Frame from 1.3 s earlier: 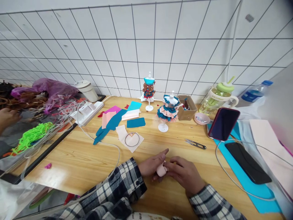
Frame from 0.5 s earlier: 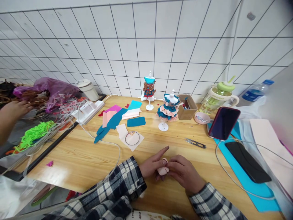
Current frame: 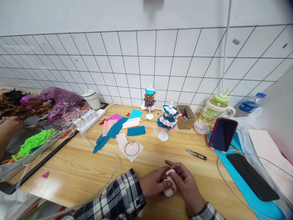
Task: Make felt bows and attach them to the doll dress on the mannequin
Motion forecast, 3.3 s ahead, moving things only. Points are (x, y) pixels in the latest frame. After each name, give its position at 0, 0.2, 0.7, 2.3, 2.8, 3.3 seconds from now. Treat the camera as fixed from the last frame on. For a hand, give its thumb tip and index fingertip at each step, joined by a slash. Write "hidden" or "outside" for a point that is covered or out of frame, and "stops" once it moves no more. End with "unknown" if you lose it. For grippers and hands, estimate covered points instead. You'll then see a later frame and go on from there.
pink earbud case: (169, 188) (168, 187) (168, 180) (168, 183) (169, 182) (166, 173)
pink earbud: (170, 172) (184, 175) (185, 174) hidden hidden hidden
left hand: (172, 184)/(175, 170) (171, 180)/(172, 166) (170, 182)/(173, 172) (171, 185)/(175, 173) (172, 188)/(175, 174) (171, 184)/(170, 162)
right hand: (173, 171)/(173, 171) (182, 176)/(177, 171) (184, 177)/(176, 168) unknown

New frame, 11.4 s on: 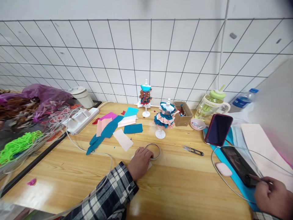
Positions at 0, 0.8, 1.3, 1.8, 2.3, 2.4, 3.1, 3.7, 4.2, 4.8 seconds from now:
metal ring: (152, 152) (147, 142) (137, 134) (140, 139) stops
pale pink felt square: (148, 165) (147, 162) (150, 157) (152, 152) (153, 152) (153, 150) (158, 140) stops
teal felt rectangle: (133, 129) (133, 129) (133, 129) (133, 129) (133, 129) (133, 129) (133, 129) (126, 129) (153, 153) (153, 153)
pale pink felt strip: (123, 140) (123, 140) (123, 140) (123, 140) (123, 140) (123, 140) (123, 140) (127, 147) (124, 144) (124, 144)
left hand: (148, 159)/(152, 160) (147, 147)/(150, 148) (138, 140)/(140, 139) (141, 145)/(145, 142) (140, 146)/(145, 143) (141, 146)/(145, 143) (137, 135)/(138, 131) (127, 127)/(128, 125) (152, 152)/(151, 143) (149, 153)/(151, 143)

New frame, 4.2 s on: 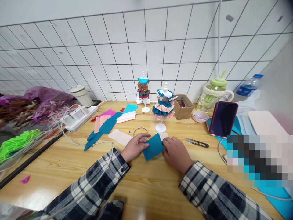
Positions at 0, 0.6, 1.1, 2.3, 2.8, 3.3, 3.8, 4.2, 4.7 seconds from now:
black thread snips: (198, 143) (198, 143) (198, 143) (169, 146) (168, 151) (166, 154) stops
left hand: (151, 144)/(150, 135) (149, 146)/(150, 137) (152, 144)/(145, 140) (156, 152)/(154, 138) (156, 152)/(152, 137) (158, 154)/(153, 138) (158, 155)/(154, 136) stops
right hand: (164, 149)/(163, 148) (168, 141)/(166, 138) (167, 137)/(160, 136) (172, 147)/(171, 151) (169, 147)/(171, 158) (166, 150)/(168, 161) (166, 151)/(167, 161) stops

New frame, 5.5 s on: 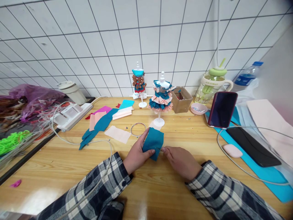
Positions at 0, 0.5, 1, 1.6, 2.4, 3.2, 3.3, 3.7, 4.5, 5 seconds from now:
teal felt rectangle: (153, 142) (154, 144) (153, 144) (154, 145) (154, 146) (155, 148) stops
left hand: (155, 151)/(148, 128) (155, 152)/(149, 129) (153, 154)/(149, 130) (153, 155)/(149, 129) (157, 150)/(156, 147) (157, 150)/(156, 142) stops

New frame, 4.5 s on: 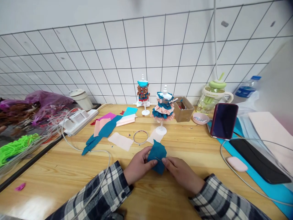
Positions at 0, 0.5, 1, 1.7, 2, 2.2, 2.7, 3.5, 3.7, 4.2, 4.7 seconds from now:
left hand: (160, 162)/(159, 150) (160, 163)/(160, 151) (160, 163)/(159, 151) (159, 160)/(156, 146) (159, 161)/(156, 146) (161, 162)/(158, 148) (162, 164)/(160, 148) (161, 164)/(159, 146) (162, 166)/(159, 147) stops

